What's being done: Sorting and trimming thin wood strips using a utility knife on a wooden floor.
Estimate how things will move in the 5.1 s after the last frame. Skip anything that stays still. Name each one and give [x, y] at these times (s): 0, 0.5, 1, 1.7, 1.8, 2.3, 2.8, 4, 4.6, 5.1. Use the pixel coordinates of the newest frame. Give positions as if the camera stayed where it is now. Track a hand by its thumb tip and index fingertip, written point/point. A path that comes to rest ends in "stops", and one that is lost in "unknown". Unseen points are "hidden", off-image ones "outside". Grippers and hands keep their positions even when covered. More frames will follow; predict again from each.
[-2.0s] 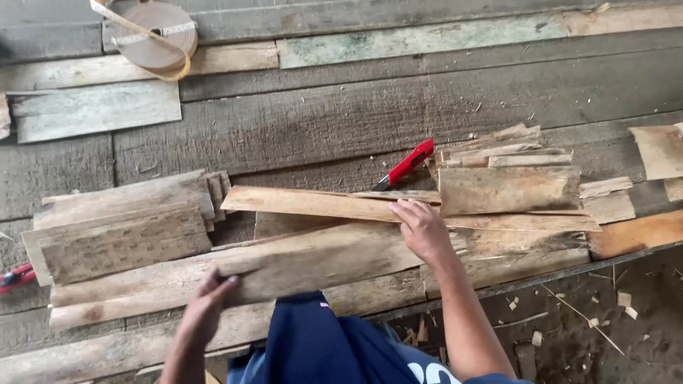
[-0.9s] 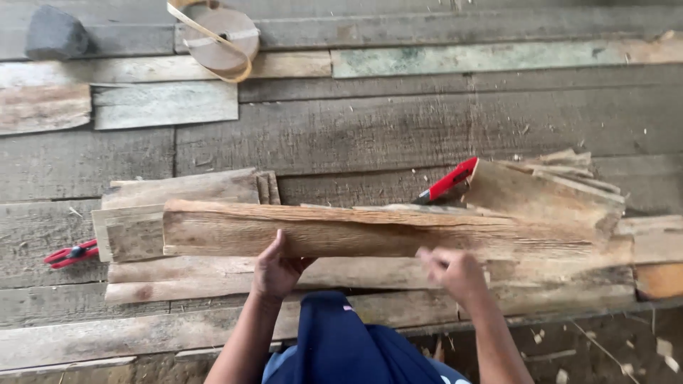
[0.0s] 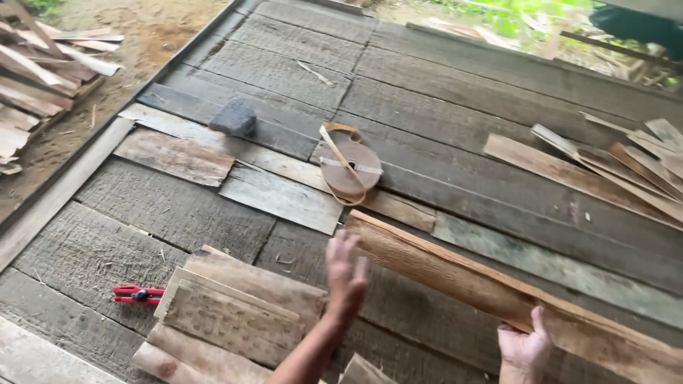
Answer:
long orange-brown split wood strip: [518, 299] [490, 281] [489, 285] [504, 288] [497, 288] [480, 279] [489, 286] [481, 256] stops
left hand: [366, 262]/[363, 237] [401, 239]/[396, 217] [400, 237]/[395, 217] [406, 240]/[401, 215] [407, 239]/[401, 215] [410, 236]/[406, 216] [409, 240]/[404, 219] [350, 375]/[356, 359] [335, 381]/[305, 319] [221, 345]/[221, 333]
right hand: [541, 309]/[534, 303] [512, 291]/[508, 286] [506, 301]/[498, 309] [515, 303]/[505, 308] [515, 302]/[503, 308] [512, 274]/[535, 266] [510, 281]/[536, 273] outside outside [446, 382]/[481, 347]

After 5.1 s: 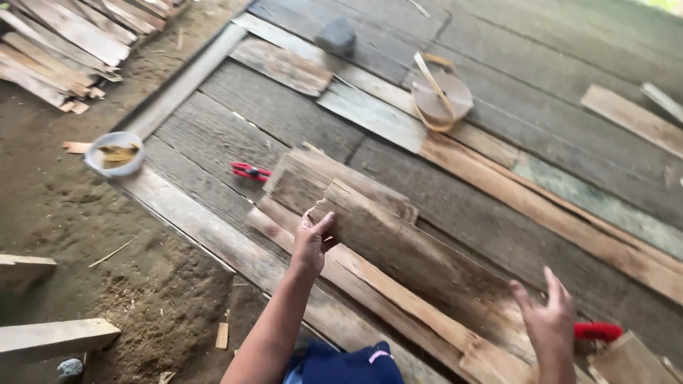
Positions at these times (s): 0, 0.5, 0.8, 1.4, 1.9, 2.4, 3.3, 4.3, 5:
pale grey wood strip with ragged ends: [427, 267] [385, 164] [364, 137] [294, 108] [294, 108] [294, 108] [323, 128] [309, 122] [301, 126]
left hand: [330, 216]/[327, 209] [294, 151]/[298, 140] [336, 161]/[331, 164] [313, 73]/[319, 58] [330, 70]/[338, 61] [331, 69]/[339, 58] [240, 73]/[238, 62] [262, 69]/[256, 61] [266, 72]/[259, 60]
right hand: [513, 287]/[548, 271] [477, 219]/[482, 211] [450, 172]/[458, 161] [372, 110]/[380, 96] [352, 87]/[364, 82] [349, 89]/[367, 78] [412, 164]/[422, 167] [376, 131]/[391, 138] [362, 125]/[373, 125]

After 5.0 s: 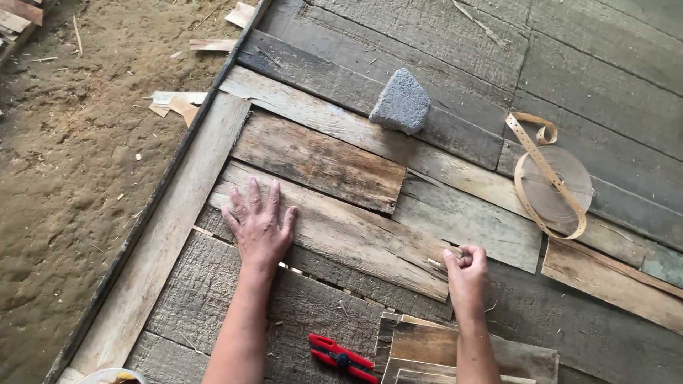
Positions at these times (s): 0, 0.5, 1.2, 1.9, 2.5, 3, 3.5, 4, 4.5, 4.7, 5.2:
pale grey wood strip with ragged ends: [336, 233] [341, 234] [312, 207] stops
mottled brown and orange wood strip: hidden hidden hidden outside outside outside outside outside outside [618, 382] [541, 308]
left hand: [296, 207]/[274, 181] [296, 208]/[274, 182] [403, 332]/[412, 313] outside/[449, 367] outside outside outside outside outside/[565, 379] [498, 337]/[494, 315] [438, 327]/[438, 314]
right hand: [448, 254]/[461, 250] [449, 258]/[462, 251] [527, 379]/[538, 367] outside outside outside outside outside outside outside [609, 325]/[606, 314]

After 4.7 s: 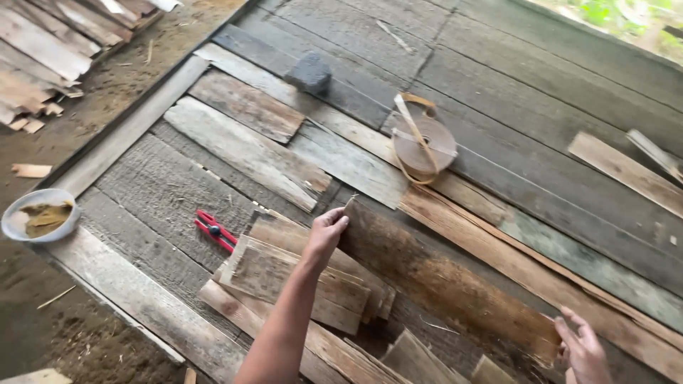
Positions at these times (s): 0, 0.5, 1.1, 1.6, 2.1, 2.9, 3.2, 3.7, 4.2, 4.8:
pale grey wood strip with ragged ends: [248, 153] [248, 153] [247, 145] [244, 145] [246, 143] [245, 137] [246, 139] [248, 144] [252, 144] [248, 139]
mottled brown and orange wood strip: [448, 286] [422, 248] [415, 244] [417, 245] [415, 240] stops
left hand: [346, 220]/[352, 211] [319, 223]/[320, 213] [340, 197]/[328, 176] [340, 197]/[329, 176] [341, 201]/[330, 177] [341, 202]/[328, 177] [340, 201]/[328, 177] [327, 197]/[317, 173] stops
right hand: [562, 323]/[559, 313] [514, 302]/[516, 295] [497, 302]/[506, 296] [499, 303]/[506, 297] [488, 296]/[500, 292] [484, 296]/[500, 292] [482, 296]/[503, 289] [480, 288]/[499, 284] [485, 290]/[505, 286] [481, 284]/[500, 279]

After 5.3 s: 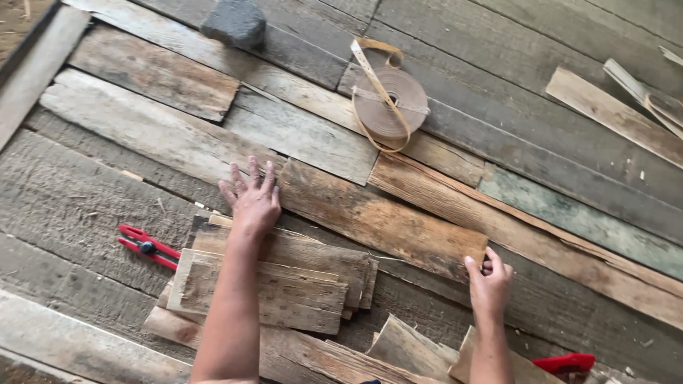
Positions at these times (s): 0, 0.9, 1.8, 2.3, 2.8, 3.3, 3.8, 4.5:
pale grey wood strip with ragged ends: [158, 133] [171, 169] stops
mottled brown and orange wood strip: [382, 219] [370, 234] stops
very long pale cracked wood strip: [288, 357] [288, 357] outside outside outside outside [376, 359] [400, 371]
red utility knife: [563, 364] [563, 364] [563, 364] [563, 364] [563, 364] [563, 364] [576, 360] [596, 354]
left hand: [278, 189]/[269, 164] [413, 382]/[417, 371] outside outside outside outside outside/[321, 361] outside/[346, 362]
right hand: [469, 261]/[487, 250] outside outside outside outside outside [532, 357]/[521, 339] outside/[607, 357]

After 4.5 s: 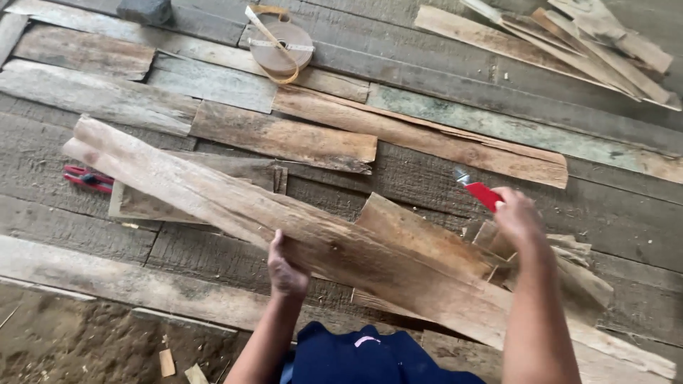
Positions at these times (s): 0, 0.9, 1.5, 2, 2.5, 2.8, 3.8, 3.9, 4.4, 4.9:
very long pale cracked wood strip: [347, 256] [447, 229] [623, 200] outside outside outside [679, 190] outside outside outside
red utility knife: [480, 192] [556, 289] outside outside outside outside outside outside outside outside
left hand: [275, 234]/[285, 225] [400, 236]/[407, 228] [587, 166]/[585, 142] outside outside outside [642, 176]/[626, 154] [641, 177]/[622, 154] [633, 174]/[612, 155] [629, 174]/[617, 155]
right hand: [499, 207]/[491, 194] [544, 278]/[537, 289] outside outside outside outside outside outside outside outside

